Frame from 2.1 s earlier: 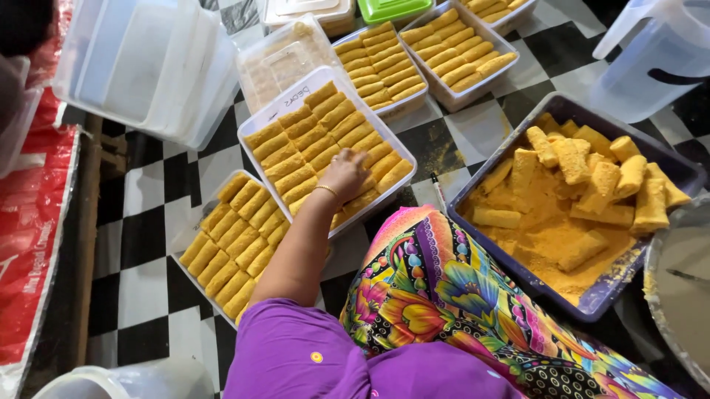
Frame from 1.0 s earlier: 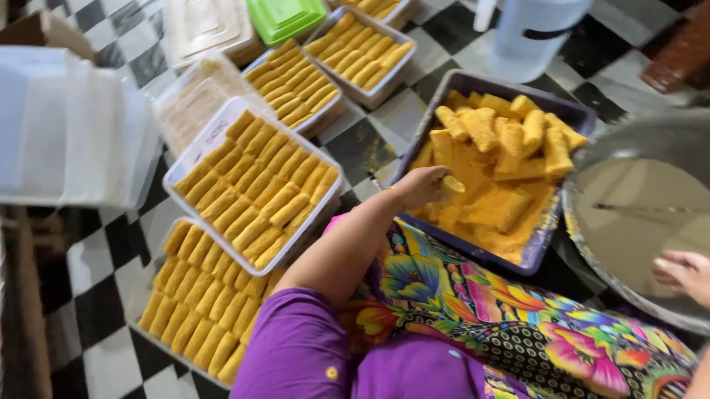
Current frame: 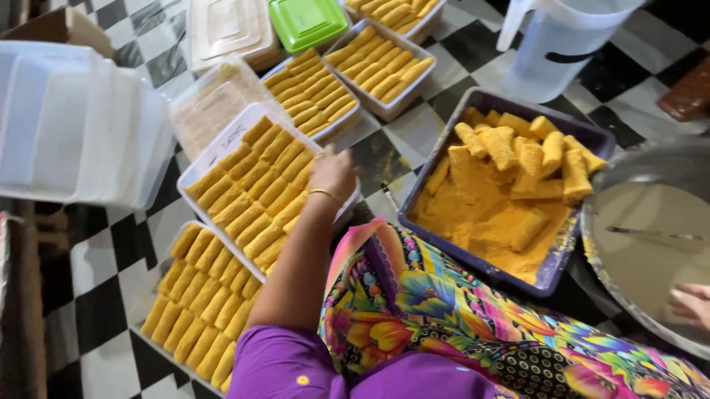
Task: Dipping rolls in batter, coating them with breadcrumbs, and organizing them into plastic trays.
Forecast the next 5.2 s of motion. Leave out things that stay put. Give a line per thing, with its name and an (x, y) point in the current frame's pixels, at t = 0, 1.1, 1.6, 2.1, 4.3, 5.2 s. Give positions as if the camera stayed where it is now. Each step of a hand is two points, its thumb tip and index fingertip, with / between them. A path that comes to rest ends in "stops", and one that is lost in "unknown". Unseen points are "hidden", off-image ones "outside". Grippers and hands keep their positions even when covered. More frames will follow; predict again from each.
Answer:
breaded yellow roll: (459, 166) (392, 161) (295, 200) hidden hidden hidden
breaded yellow roll: (499, 149) (499, 149) (499, 149) (499, 149) (499, 149) (484, 140)
left hand: (356, 170)/(345, 163) (388, 155)/(382, 122) (298, 200)/(297, 187) (409, 148)/(406, 152) (414, 154)/(415, 152) (462, 160)/(475, 135)

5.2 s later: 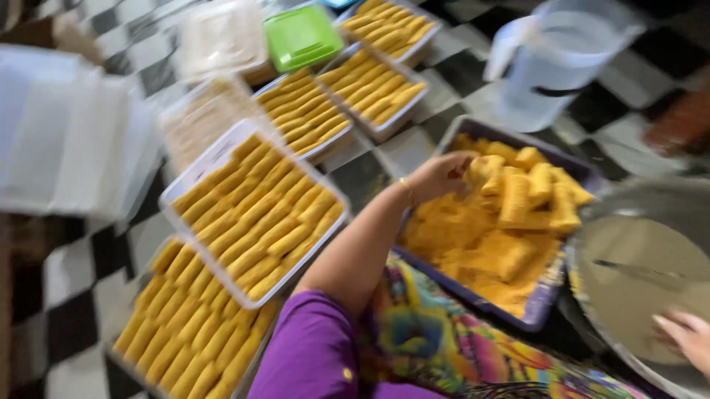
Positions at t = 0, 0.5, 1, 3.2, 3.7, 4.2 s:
breaded yellow roll: (480, 172) (273, 196) hidden hidden hidden hidden
breaded yellow roll: (418, 211) (418, 211) (418, 211) (315, 191) hidden hidden
left hand: (458, 188)/(472, 164) (285, 198)/(286, 180) (375, 182)/(376, 174) (325, 200)/(319, 186) (433, 220)/(437, 219) (443, 227)/(446, 218)

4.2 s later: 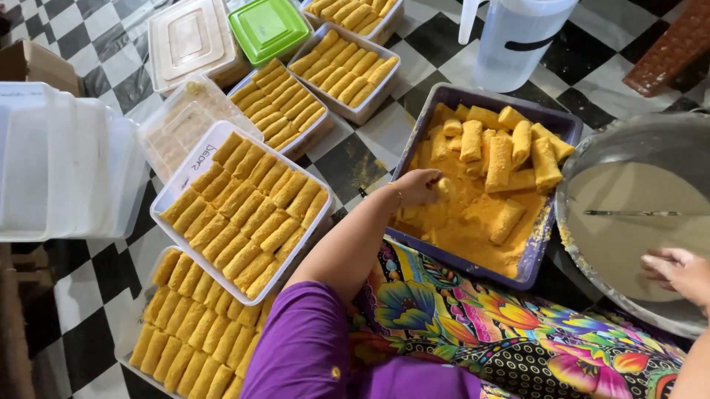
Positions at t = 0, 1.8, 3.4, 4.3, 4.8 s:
breaded yellow roll: (444, 188) (291, 178) hidden hidden hidden
breaded yellow roll: hidden hidden (475, 183) (266, 163) hidden
left hand: (433, 199)/(435, 189) (291, 185)/(287, 170) (469, 202)/(466, 173) (272, 169)/(262, 158) (317, 148)/(295, 138)

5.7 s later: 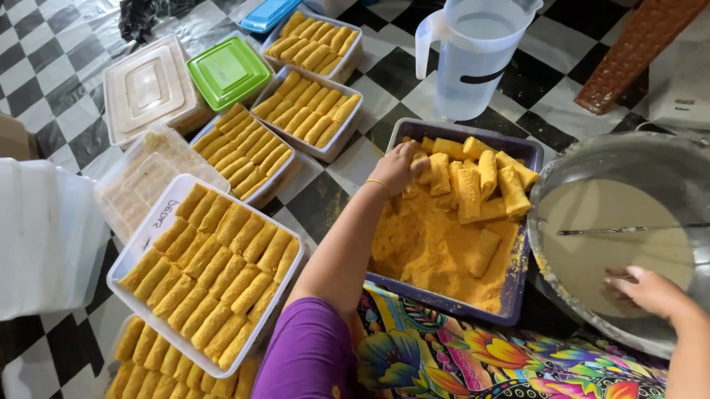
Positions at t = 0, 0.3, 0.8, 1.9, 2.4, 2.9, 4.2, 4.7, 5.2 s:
breaded yellow roll: (439, 174) (439, 174) (439, 174) (404, 181) (194, 231) hidden hidden hidden hidden
breaded yellow roll: hidden hidden (421, 235) (421, 235) (421, 235) (421, 235) (407, 216) (230, 211) hidden
left hand: (426, 161)/(413, 144) (435, 162)/(410, 154) (419, 202)/(401, 189) (400, 217)/(396, 179) (186, 216)/(200, 217) (270, 211)/(264, 187) (404, 234)/(402, 207) (241, 217)/(228, 199) (231, 215)/(224, 210)

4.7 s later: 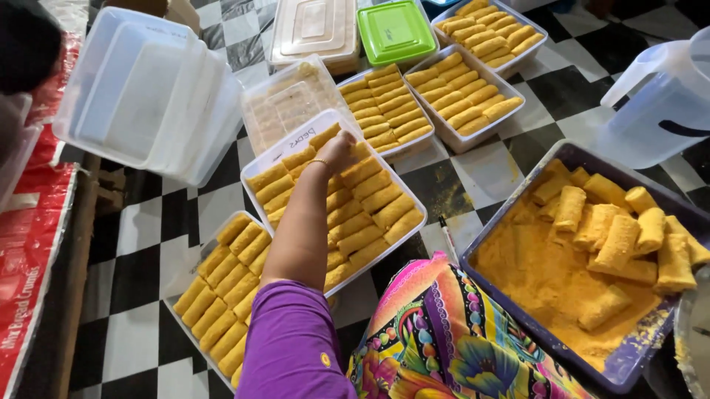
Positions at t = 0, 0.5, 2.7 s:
left hand: (362, 161)/(357, 140) (357, 156)/(351, 149) (347, 137)/(333, 137)

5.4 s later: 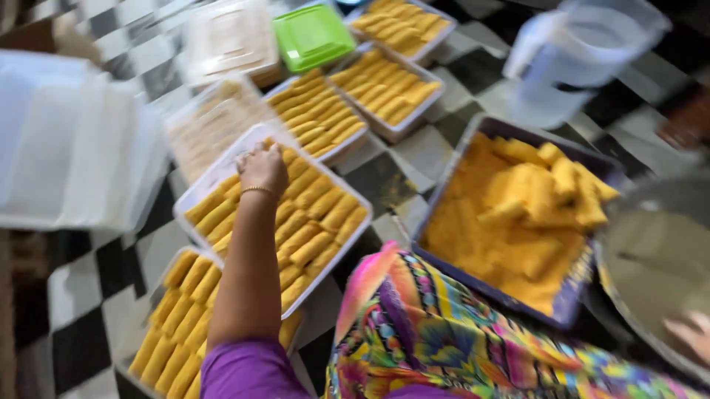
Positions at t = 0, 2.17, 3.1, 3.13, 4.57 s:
left hand: (273, 166)/(278, 153) (364, 154)/(368, 142) (498, 185)/(467, 200) (498, 183)/(467, 200) (379, 172)/(375, 140)
right hand: (663, 321)/(658, 329) (682, 304)/(688, 293) (664, 314)/(668, 309) (664, 315)/(668, 310) unknown

